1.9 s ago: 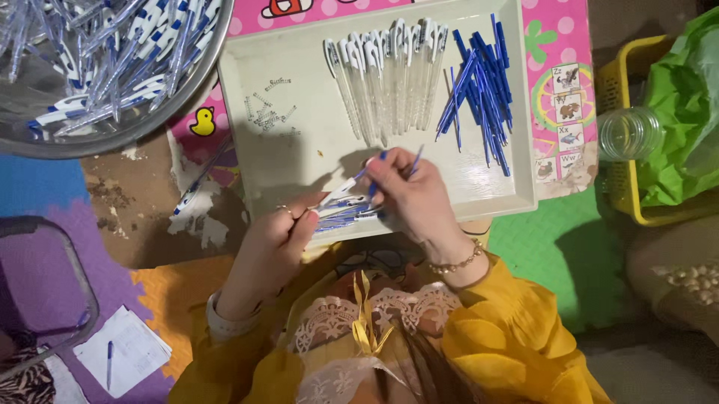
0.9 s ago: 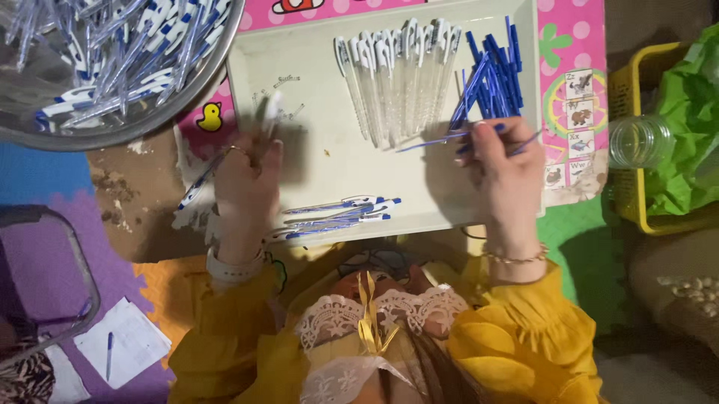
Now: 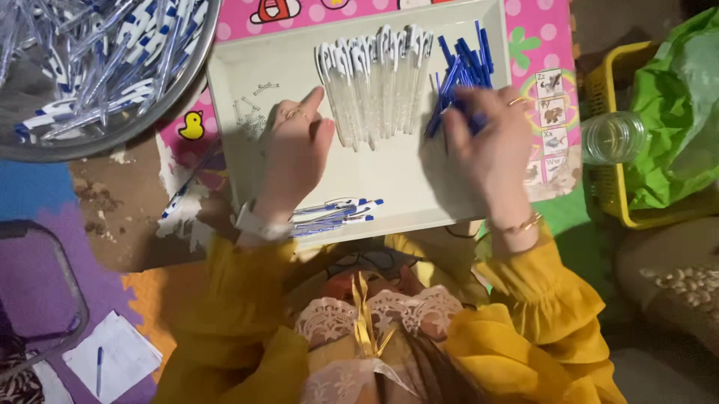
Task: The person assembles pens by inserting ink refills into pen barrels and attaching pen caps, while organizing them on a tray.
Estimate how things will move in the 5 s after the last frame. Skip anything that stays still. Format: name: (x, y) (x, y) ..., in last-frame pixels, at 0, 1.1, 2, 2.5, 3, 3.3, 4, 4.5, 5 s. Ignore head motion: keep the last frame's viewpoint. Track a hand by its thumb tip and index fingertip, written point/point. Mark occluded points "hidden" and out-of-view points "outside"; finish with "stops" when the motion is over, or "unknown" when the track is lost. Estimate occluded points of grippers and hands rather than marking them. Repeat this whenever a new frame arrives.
clear pen with white clip: hidden (332, 189) (335, 195) (326, 192) (309, 203) (304, 196) (296, 211) (286, 196) (295, 210)
thin blue poking rod: hidden (354, 181) (350, 187) (376, 160) (418, 130) (378, 166) (366, 178) (386, 175) (366, 186)
blue ink refill: hidden hidden hidden hidden hidden hidden hidden (318, 180) (333, 192)
blue pen plunger: hidden (346, 140) (342, 148) (350, 160) (369, 141) (347, 172) (342, 185) (363, 175) (344, 187)
left hand: (330, 123)/(319, 89) (317, 196)/(330, 185) (320, 203)/(326, 190) (314, 205)/(323, 194) (301, 212)/(310, 207) (301, 210)/(302, 195) (303, 213)/(294, 199) (289, 204)/(260, 214) (289, 215)/(293, 201)
right hand: (449, 114)/(454, 93) (349, 183)/(347, 176) (344, 190)/(341, 184) (340, 160)/(345, 161) (388, 120)/(384, 121) (344, 176)/(335, 169) (334, 186)/(331, 189) (348, 179)/(350, 180) (329, 195)/(333, 196)

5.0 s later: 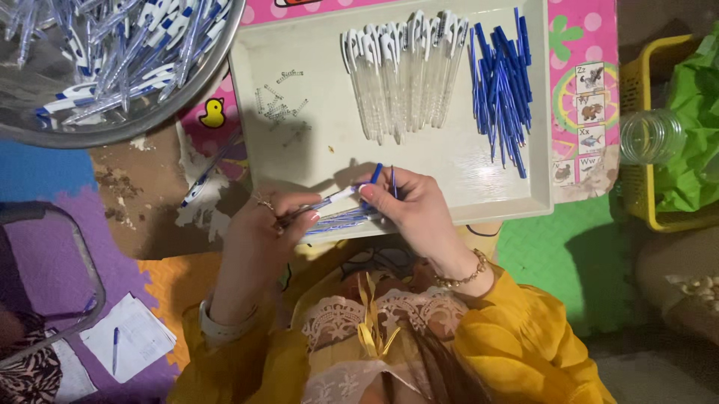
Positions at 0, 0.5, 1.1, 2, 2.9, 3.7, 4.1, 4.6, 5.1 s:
clear pen with white clip: (318, 204) (275, 179) (263, 126) (342, 92) stops
clear pen with white clip: hidden hidden hidden hidden (359, 188) (352, 182) (347, 178) (331, 199) (312, 193)
thin blue poking rod: (394, 183) (434, 149) (530, 125) hidden (375, 187) (369, 183) (411, 160) (470, 128) (425, 170)
blue ink refill: (359, 187) (365, 162) (462, 153) (495, 104) hidden hidden hidden hidden hidden
blue pen plunger: (372, 183) (414, 152) (509, 136) hidden hidden hidden hidden hidden hidden
blue pen plunger: hidden hidden hidden hidden (377, 142) (362, 141) (371, 146) (422, 142) (401, 182)
left hand: (313, 210)/(318, 196) (285, 173)/(276, 179) (271, 139)/(272, 143) (354, 173)/(347, 144) (354, 192)/(359, 184) (348, 197)/(344, 181) (340, 195)/(342, 181) (319, 205)/(331, 197) (305, 198)/(308, 190)
right hand: (356, 191)/(359, 192) (401, 149)/(402, 156) (505, 122)/(503, 136) (512, 130)/(492, 119) (379, 190)/(376, 180) (367, 185)/(365, 179) (371, 177)/(368, 164) (446, 121)/(432, 123) (382, 174)/(394, 171)

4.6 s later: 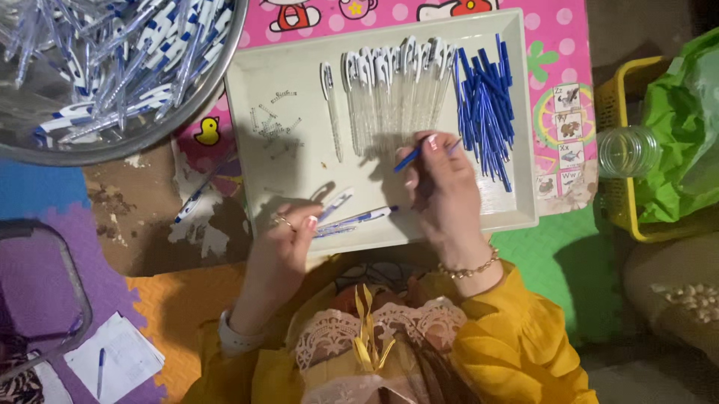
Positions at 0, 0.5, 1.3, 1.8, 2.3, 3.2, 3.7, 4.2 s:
clear pen with white clip: (322, 213) (304, 208) (287, 200) (264, 157) (329, 98) (339, 111) stops
clear pen with white clip: (344, 222) (344, 222) (344, 222) (344, 222) (344, 222) (346, 222) (354, 210) (355, 232)
thin blue poking rod: (454, 145) (413, 184) (429, 169) (489, 167) (542, 98) hidden hidden hidden
blue ink refill: hidden (337, 188) (361, 187) (416, 168) (482, 149) hidden hidden hidden
blue pen plunger: (409, 158) (389, 197) (410, 189) (464, 181) (533, 128) (495, 69) stops
blue pen plunger: hidden hidden hidden hidden hidden (391, 208) (386, 178) (381, 192)
left hand: (310, 219)/(322, 212) (297, 212)/(300, 204) (297, 206)/(294, 207) (271, 161)/(275, 175) (356, 127)/(332, 84) (349, 235)/(344, 218) (343, 217)/(347, 206) (347, 239)/(355, 215)
right hand: (431, 138)/(419, 140) (371, 189)/(383, 186) (398, 172)/(401, 179) (457, 162)/(459, 165) (513, 116)/(523, 126) (442, 180)/(433, 170) (381, 213)/(378, 210) (373, 228)/(369, 220)

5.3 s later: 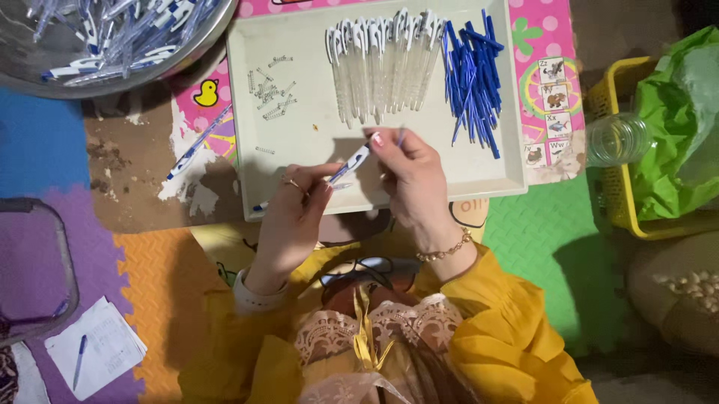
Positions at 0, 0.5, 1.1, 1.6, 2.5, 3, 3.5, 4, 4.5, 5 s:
clear pen with white clip: (343, 172) (303, 166) (295, 169) (274, 175) (259, 94) (344, 69) (341, 75) (341, 75) hidden hidden
clear pen with white clip: hidden (321, 182) (321, 182) (321, 182) (321, 182) (321, 182) (321, 182) (315, 189) (347, 169) (342, 115)
thin blue poking rod: (400, 139) (403, 148) (394, 146) (428, 145) (451, 155) (534, 140) (491, 153) (452, 165) (406, 179) (387, 161)
blue ink refill: hidden hidden (335, 157) (356, 154) (378, 158) (462, 167) (474, 122) hidden hidden hidden
blue pen plunger: (372, 143) (373, 156) (367, 151) (402, 154) (423, 160) (513, 148) (515, 81) hidden hidden hidden
left hand: (325, 182)/(338, 164) (294, 173)/(305, 159) (281, 175)/(296, 158) (261, 178)/(276, 166) (262, 111)/(265, 100) (347, 83)/(340, 56) (353, 113)/(352, 82) (320, 199)/(291, 196) (354, 175)/(342, 173) (343, 147)/(329, 121)
right hand: (376, 133)/(373, 137) (373, 139)/(370, 139) (357, 154)/(356, 151) (388, 146)/(390, 152) (411, 155)/(413, 163) (506, 135)/(505, 151) (500, 84)/(510, 100) (410, 146)/(401, 145) (380, 171)/(378, 163) (359, 160)/(358, 143)

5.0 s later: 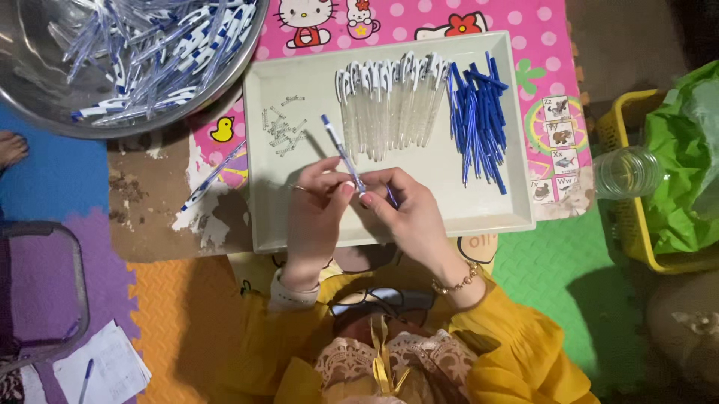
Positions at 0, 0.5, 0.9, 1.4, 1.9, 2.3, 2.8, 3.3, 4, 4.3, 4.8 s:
clear pen with white clip: (346, 159) (334, 175) (340, 182) (340, 187) (345, 187) (344, 188) (342, 194) (351, 192) (346, 196) (347, 197) (347, 190)
thin blue poking rod: (391, 198) (370, 190) (353, 184) (353, 184) hidden hidden hidden hidden (355, 191) (356, 192) (391, 173)
blue pen plunger: (325, 119) (313, 136) (337, 137) (343, 141) (346, 139) (345, 140) (342, 142) (349, 144) stops
left hand: (349, 183)/(335, 158) (343, 191)/(324, 160) (350, 202)/(335, 164) (351, 205)/(338, 165) (350, 205)/(339, 163) (343, 202)/(338, 167) stops
right hand: (363, 196)/(363, 180) (376, 178)/(359, 179) (355, 188)/(352, 178) (358, 188)/(355, 182) stops

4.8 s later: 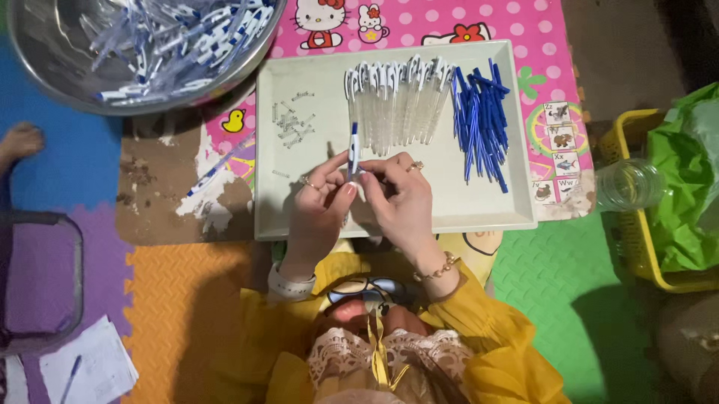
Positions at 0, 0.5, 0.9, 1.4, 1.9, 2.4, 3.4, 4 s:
clear pen with white clip: (351, 171) (342, 195) (302, 194) (306, 200) (260, 188) (277, 144) (352, 112) (352, 112)
thin blue poking rod: (394, 158) (430, 140) (402, 185) (369, 198) (406, 198) (424, 200) hidden hidden
blue ink refill: hidden hidden hidden (352, 199) (360, 193) (384, 187) (483, 121) (476, 115)
blue pen plunger: (355, 128) (394, 154) (381, 189) (363, 193) (400, 192) (421, 193) (497, 138) hidden
left hand: (349, 188)/(345, 157) (333, 199)/(352, 176) (299, 197)/(300, 192) (294, 202)/(307, 194) (259, 194)/(271, 178) (292, 160)/(291, 154) (347, 125)/(339, 96) (280, 178)/(276, 173)
right hand: (363, 176)/(361, 166) (412, 139)/(395, 134) (368, 184)/(366, 177) (351, 203)/(348, 191) (396, 202)/(399, 196) (414, 197)/(421, 194) (488, 137)/(500, 126) (458, 172)/(459, 157)

